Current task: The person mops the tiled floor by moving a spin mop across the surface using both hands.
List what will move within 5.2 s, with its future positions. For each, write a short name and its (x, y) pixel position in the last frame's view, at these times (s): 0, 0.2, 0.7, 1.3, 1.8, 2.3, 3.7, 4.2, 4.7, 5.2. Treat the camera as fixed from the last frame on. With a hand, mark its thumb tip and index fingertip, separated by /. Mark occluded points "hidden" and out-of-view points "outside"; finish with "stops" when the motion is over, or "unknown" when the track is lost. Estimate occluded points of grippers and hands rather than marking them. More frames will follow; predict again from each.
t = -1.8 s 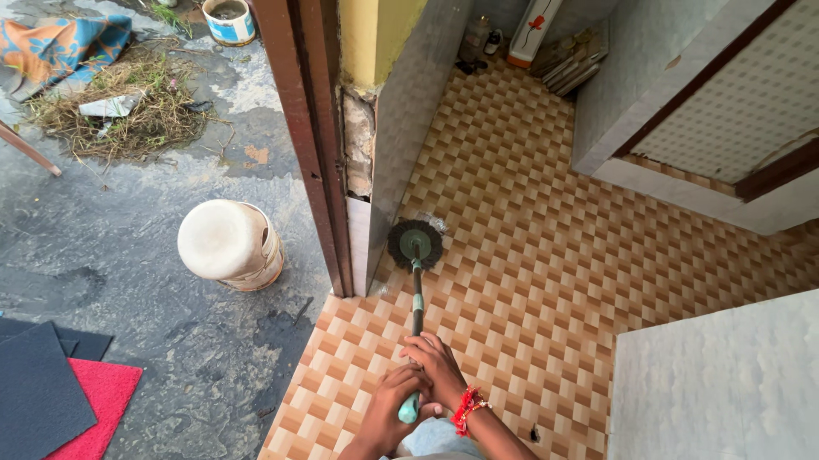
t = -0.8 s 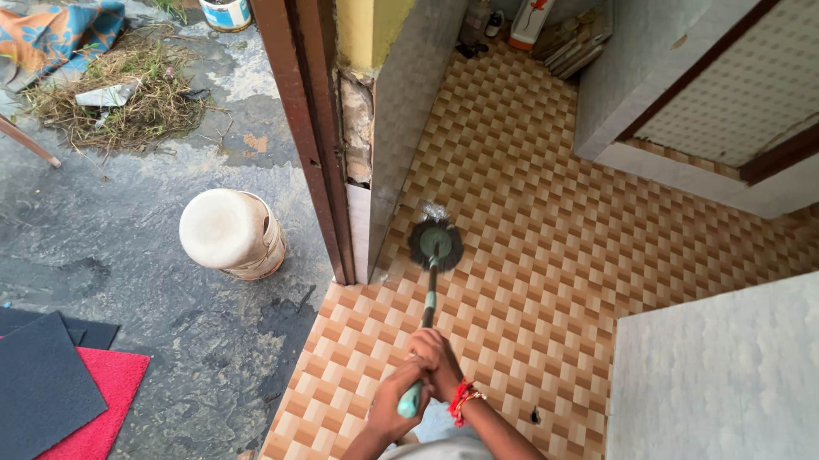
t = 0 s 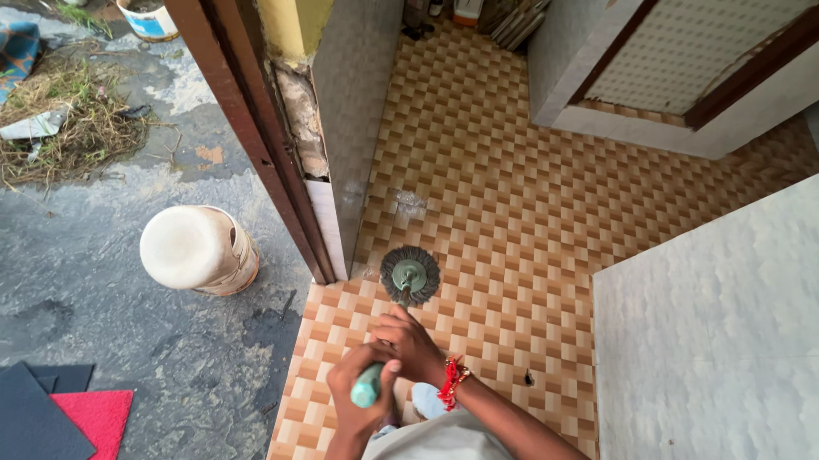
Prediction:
green spin mop: (404, 296) (404, 315) (423, 312) (540, 305) (650, 306) (661, 327) (522, 317) (530, 327) (570, 355) (632, 337)
left hand: (400, 358)/(392, 359) (390, 381)/(379, 377) (371, 351)/(374, 361) (494, 317)/(500, 322) (620, 316)/(627, 319) (646, 360)/(644, 356) (480, 289)/(471, 280) (461, 281)/(459, 315) (495, 319)/(493, 349) (666, 284)/(655, 317)
right hand: (368, 351)/(376, 350) (374, 373)/(376, 363) (372, 350)/(377, 346) (468, 319)/(479, 321) (573, 305)/(593, 322) (594, 339)/(604, 344) (443, 322)/(460, 322) (451, 342)/(468, 341) (492, 369)/(501, 363) (582, 338)/(587, 343)

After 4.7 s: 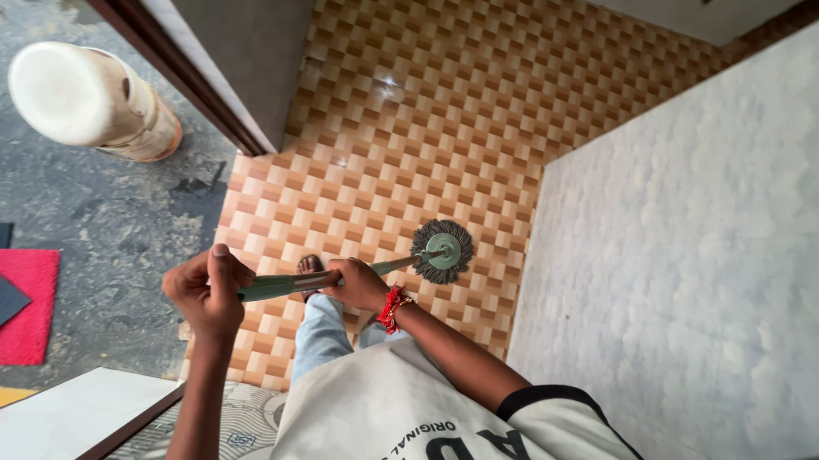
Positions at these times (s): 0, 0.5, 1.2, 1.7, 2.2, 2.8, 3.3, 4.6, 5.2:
green spin mop: (384, 267) (437, 239) (498, 264) (478, 253) (425, 253) (282, 240) (233, 261) (289, 323) (381, 345)
left hand: (219, 244)/(243, 277) (404, 175)/(409, 215) (410, 248)/(403, 272) (407, 257)/(414, 254) (349, 252)/(362, 253) (188, 209)/(198, 206) (75, 208)/(97, 229) (222, 299)/(230, 303) (331, 335)/(339, 339)
right hand: (323, 290)/(335, 283) (419, 245)/(427, 250) (442, 275)/(450, 278) (414, 264)/(422, 263) (359, 261)/(359, 259) (222, 242)/(227, 241) (144, 283)/(168, 272) (293, 328)/(298, 319) (373, 350)/(380, 344)

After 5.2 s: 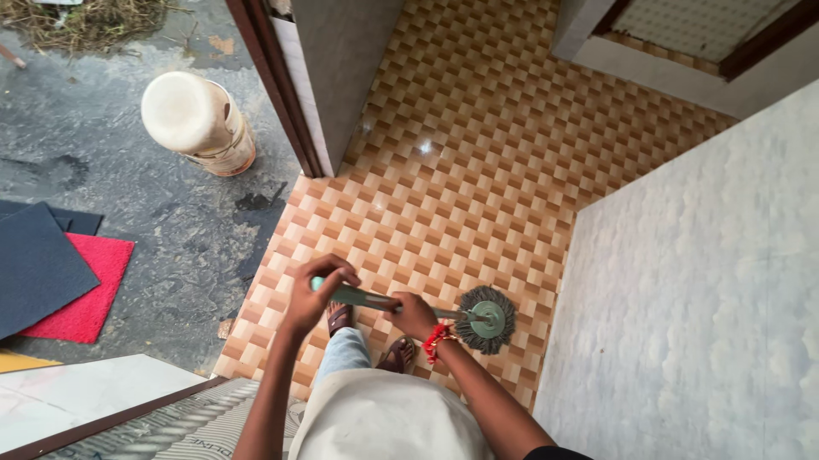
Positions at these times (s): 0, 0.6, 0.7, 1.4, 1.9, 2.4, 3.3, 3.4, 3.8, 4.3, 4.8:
green spin mop: (390, 304) (451, 308) (447, 305) (422, 291) (281, 233) (248, 245) (275, 244) (337, 273) (393, 272) (425, 246) (415, 244)
left hand: (345, 271)/(351, 278) (423, 290)/(429, 297) (423, 287)/(427, 297) (368, 284)/(379, 272) (257, 207)/(256, 220) (235, 241)/(206, 239) (334, 280)/(315, 275) (331, 276)/(311, 273) (333, 256)/(323, 260) (361, 237)/(360, 245) (347, 269)/(355, 263)
right hand: (382, 314)/(390, 312) (441, 311)/(450, 309) (435, 306)/(445, 304) (384, 287)/(393, 284) (280, 242)/(292, 246) (263, 240)/(269, 237) (347, 265)/(345, 263) (340, 262)/(345, 259) (347, 268)/(352, 271) (385, 248)/(392, 248) (371, 258)/(384, 265)

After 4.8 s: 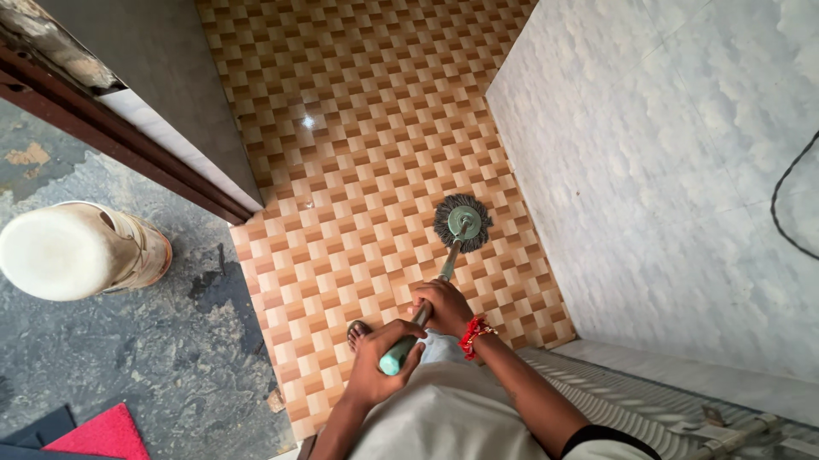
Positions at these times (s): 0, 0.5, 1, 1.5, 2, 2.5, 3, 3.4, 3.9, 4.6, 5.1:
green spin mop: (445, 273) (435, 286) (462, 288) (515, 277) (527, 281) (499, 314) (369, 410) outside outside outside outside
left hand: (421, 347)/(422, 336) (393, 337)/(381, 323) (386, 348)/(380, 331) (486, 351)/(473, 314) (505, 347)/(481, 306) (476, 357)/(470, 356) (450, 458)/outside outside outside outside outside
right hand: (408, 311)/(424, 309) (389, 327)/(405, 323) (413, 339)/(422, 328) (480, 313)/(481, 308) (487, 314)/(486, 310) (459, 347)/(468, 340) (405, 434)/(403, 414) outside outside outside outside

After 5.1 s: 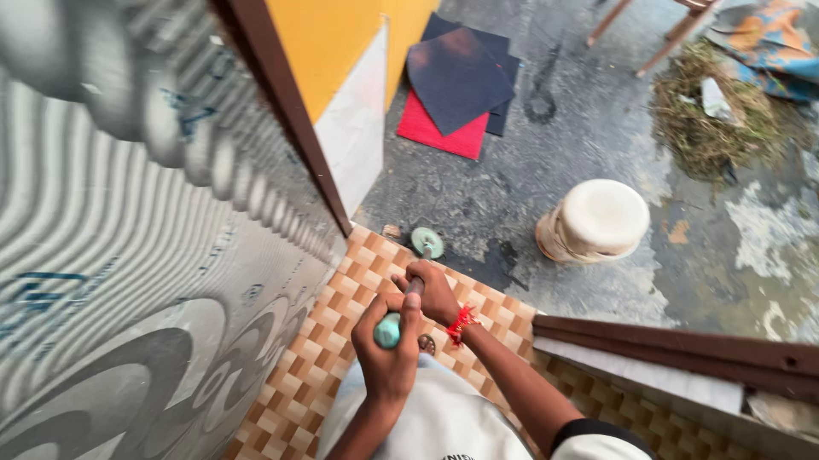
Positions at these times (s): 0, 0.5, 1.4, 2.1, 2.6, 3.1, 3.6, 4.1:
green spin mop: (417, 281) (388, 292) (478, 262) (451, 324) (456, 297) (454, 311) (472, 288) (448, 323)
left hand: (412, 296)/(414, 318) (383, 324)/(372, 350) (488, 308)/(494, 333) (511, 389)/(507, 416) (459, 425)/(458, 447) (514, 382)/(501, 403) (476, 435)/(469, 455) (483, 388)/(478, 420)
right hand: (395, 279)/(415, 283) (373, 296)/(393, 294) (458, 252)/(467, 251) (426, 317)/(439, 313) (441, 270)/(452, 266) (433, 299)/(445, 293) (455, 257)/(468, 256) (434, 314)/(440, 307)

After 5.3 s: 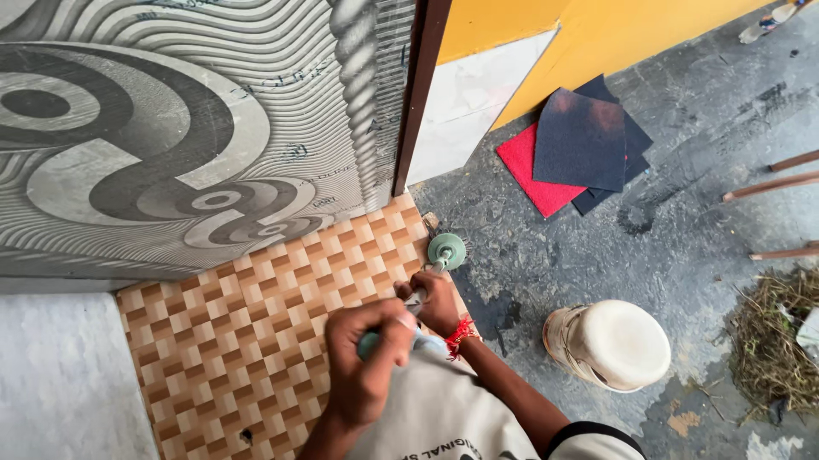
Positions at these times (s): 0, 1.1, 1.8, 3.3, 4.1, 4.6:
green spin mop: (417, 296) (409, 311) (283, 419) (503, 377) (352, 454) (354, 424)
left hand: (403, 320)/(401, 346) (419, 351)/(395, 374) outside (478, 423)/(478, 434) outside outside
right hand: (399, 287)/(417, 296) (398, 295)/(403, 299) (311, 382)/(300, 371) (506, 362)/(506, 358) (344, 408)/(337, 398) (364, 385)/(355, 380)

